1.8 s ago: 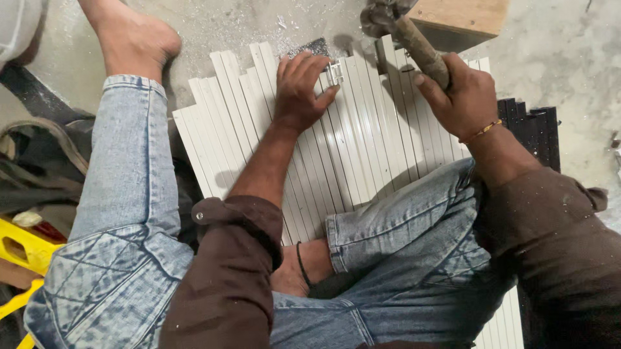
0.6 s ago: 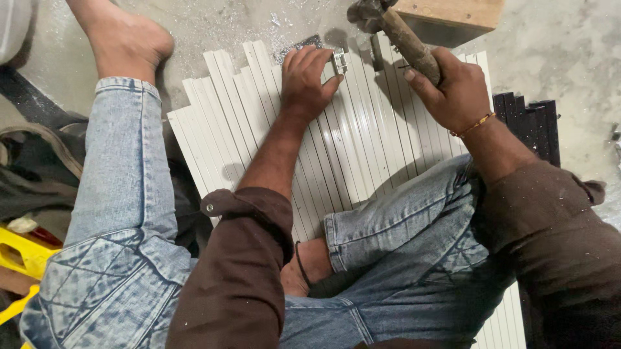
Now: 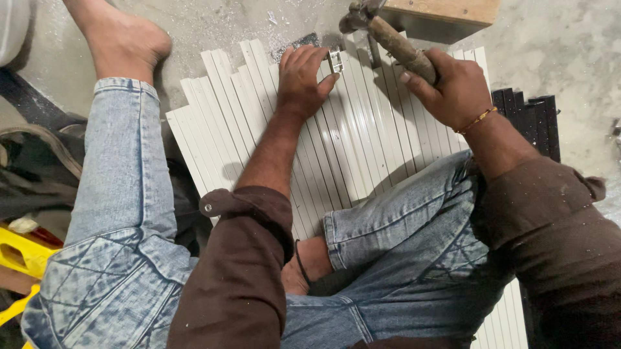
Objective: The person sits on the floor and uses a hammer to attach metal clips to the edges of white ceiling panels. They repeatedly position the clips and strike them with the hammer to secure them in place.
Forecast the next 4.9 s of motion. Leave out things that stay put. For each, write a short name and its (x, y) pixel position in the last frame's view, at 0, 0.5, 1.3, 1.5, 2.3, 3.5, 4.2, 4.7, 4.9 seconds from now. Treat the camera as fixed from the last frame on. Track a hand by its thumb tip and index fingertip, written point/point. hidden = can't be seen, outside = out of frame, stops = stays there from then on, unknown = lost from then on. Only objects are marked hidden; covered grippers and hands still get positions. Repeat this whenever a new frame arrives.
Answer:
wooden-handled hammer: (405, 51) (403, 68) (408, 55) (422, 40) (472, 26) (485, 42) (425, 61) (433, 36) (425, 40)
small metal clip: (335, 61) (334, 61) (335, 61) (335, 61) (339, 63) (343, 63) (344, 60) (345, 62) (326, 33)
left hand: (335, 77)/(326, 48) (335, 77)/(326, 48) (335, 77)/(326, 48) (335, 75)/(326, 47) (337, 79)/(330, 47) (343, 79)/(335, 50) (344, 77)/(335, 49) (344, 76)/(337, 47) (340, 53)/(323, 27)
right hand: (404, 78)/(421, 67) (401, 90)/(418, 76) (405, 82)/(425, 75) (414, 64)/(434, 61) outside (494, 2)/(482, 11) (418, 88)/(437, 74) (423, 67)/(449, 64) (419, 66)/(439, 62)

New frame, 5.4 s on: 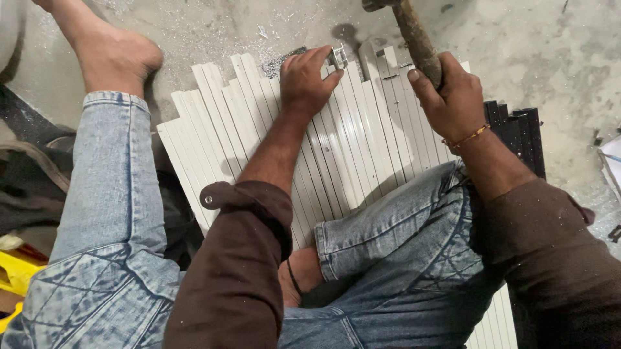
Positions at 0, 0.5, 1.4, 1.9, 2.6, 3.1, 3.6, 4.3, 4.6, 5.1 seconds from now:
wooden-handled hammer: (420, 47) (413, 59) (411, 61) (423, 53) (419, 55) (419, 57) (414, 86) (450, 59) (446, 56) (443, 57)
small metal clip: (339, 57) (339, 57) (339, 58) (335, 56) (353, 73) (355, 72) (353, 70) (355, 74) (363, 79) (365, 91)
left hand: (341, 74)/(330, 46) (341, 73)/(330, 46) (339, 73)/(329, 45) (340, 68)/(325, 41) (356, 95)/(345, 49) (357, 87)/(357, 53) (357, 83)/(353, 44) (358, 84)/(357, 53) (369, 92)/(364, 57) (369, 104)/(370, 74)
right hand: (412, 73)/(429, 76) (406, 81)/(426, 76) (406, 83)/(428, 79) (413, 72)/(434, 71) (409, 74)/(427, 73) (411, 76)/(429, 74) (415, 104)/(435, 93) (439, 81)/(461, 81) (434, 75)/(457, 75) (435, 75)/(454, 73)

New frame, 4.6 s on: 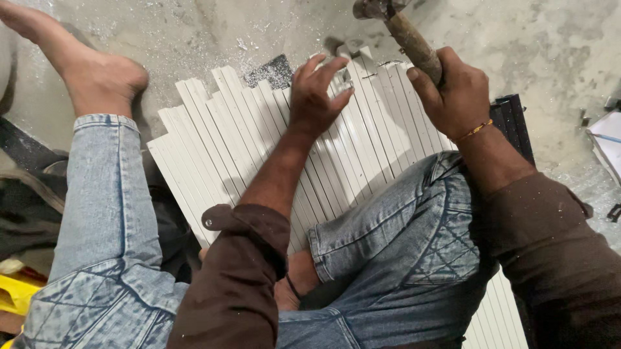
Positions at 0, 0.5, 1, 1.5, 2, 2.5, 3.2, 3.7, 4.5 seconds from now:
wooden-handled hammer: (418, 50) (416, 51) (420, 72) (415, 96) (418, 93) (430, 98) (430, 85) (425, 85) (440, 74)
small metal clip: (343, 80) (347, 91) (348, 91) (349, 91) (349, 91) (348, 91) (348, 91) (347, 75) (343, 55)
left hand: (351, 91)/(342, 58) (352, 104)/(350, 74) (352, 103)/(350, 74) (353, 101)/(350, 73) (353, 101)/(350, 73) (353, 102)/(350, 75) (356, 111)/(344, 63) (353, 89)/(338, 59) (352, 68)/(339, 35)
right hand: (409, 70)/(432, 68) (410, 70)/(429, 66) (416, 94)/(437, 86) (419, 116)/(435, 103) (419, 114)/(437, 103) (418, 115)/(433, 102) (425, 103)/(446, 97) (420, 103)/(441, 95) (432, 92)/(452, 91)

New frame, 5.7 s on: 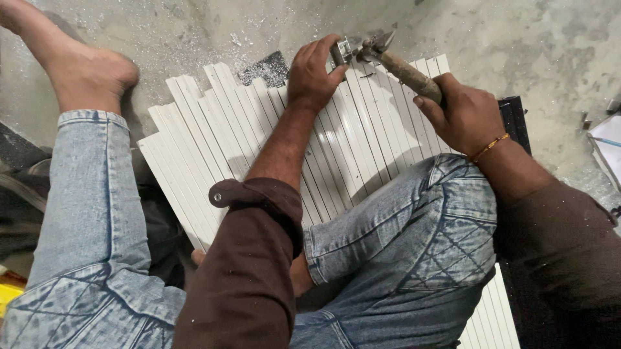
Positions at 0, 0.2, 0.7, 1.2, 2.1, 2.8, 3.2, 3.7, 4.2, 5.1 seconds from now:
wooden-handled hammer: (416, 80) (428, 67) (433, 62) (427, 60) (426, 59) (431, 77) (458, 68) (451, 60) (450, 54) (445, 58)
small metal clip: (341, 52) (342, 52) (343, 54) (360, 61) (360, 65) (358, 65) (358, 64) (360, 64) (369, 58) (365, 54)
left hand: (347, 66)/(338, 31) (350, 64)/(339, 30) (347, 66)/(337, 34) (359, 74)/(353, 40) (362, 76)/(353, 45) (361, 78)/(352, 47) (361, 77)/(352, 45) (360, 79)/(355, 49) (373, 73)/(364, 40) (373, 64)/(363, 24)
right hand: (418, 99)/(434, 87) (419, 88)/(435, 74) (425, 84)/(444, 75) (421, 78)/(439, 69) (421, 77)/(440, 70) (428, 98)/(452, 96) (432, 87)/(455, 83) (437, 81)/(460, 81) (435, 74)/(456, 78) (430, 75)/(451, 78)

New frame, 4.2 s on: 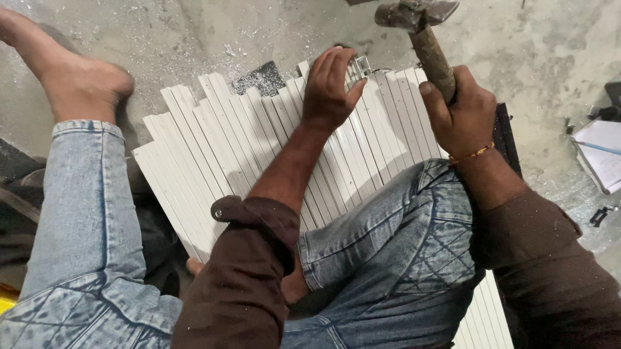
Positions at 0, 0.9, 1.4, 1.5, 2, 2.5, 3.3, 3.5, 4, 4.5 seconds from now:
wooden-handled hammer: (437, 64) (431, 67) (427, 74) (423, 84) (418, 88) (520, 118) (530, 148) stops
left hand: (364, 81)/(354, 50) (364, 73)/(353, 35) (361, 75)/(351, 41) (361, 75)/(351, 41) (358, 74)/(350, 39) (323, 103)/(314, 67) (39, 195)/(41, 172) outside outside outside
right hand: (423, 83)/(443, 87) (418, 84)/(439, 87) (421, 94)/(442, 92) (421, 101)/(440, 98) (418, 104)/(436, 95) (509, 135)/(532, 124) (483, 256)/(512, 233) (455, 310)/(482, 288) (461, 292)/(485, 273) (461, 311)/(477, 294)

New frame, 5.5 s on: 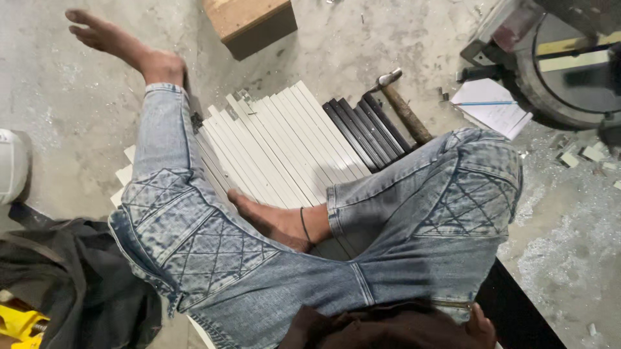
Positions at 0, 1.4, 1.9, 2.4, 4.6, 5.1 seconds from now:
left hand: (91, 0)/outside (196, 106)/(151, 95) unknown
right hand: (453, 301)/(461, 291) (493, 107)/(492, 106) (583, 242)/(567, 240) (553, 154)/(540, 144) outside (413, 121)/(418, 105)

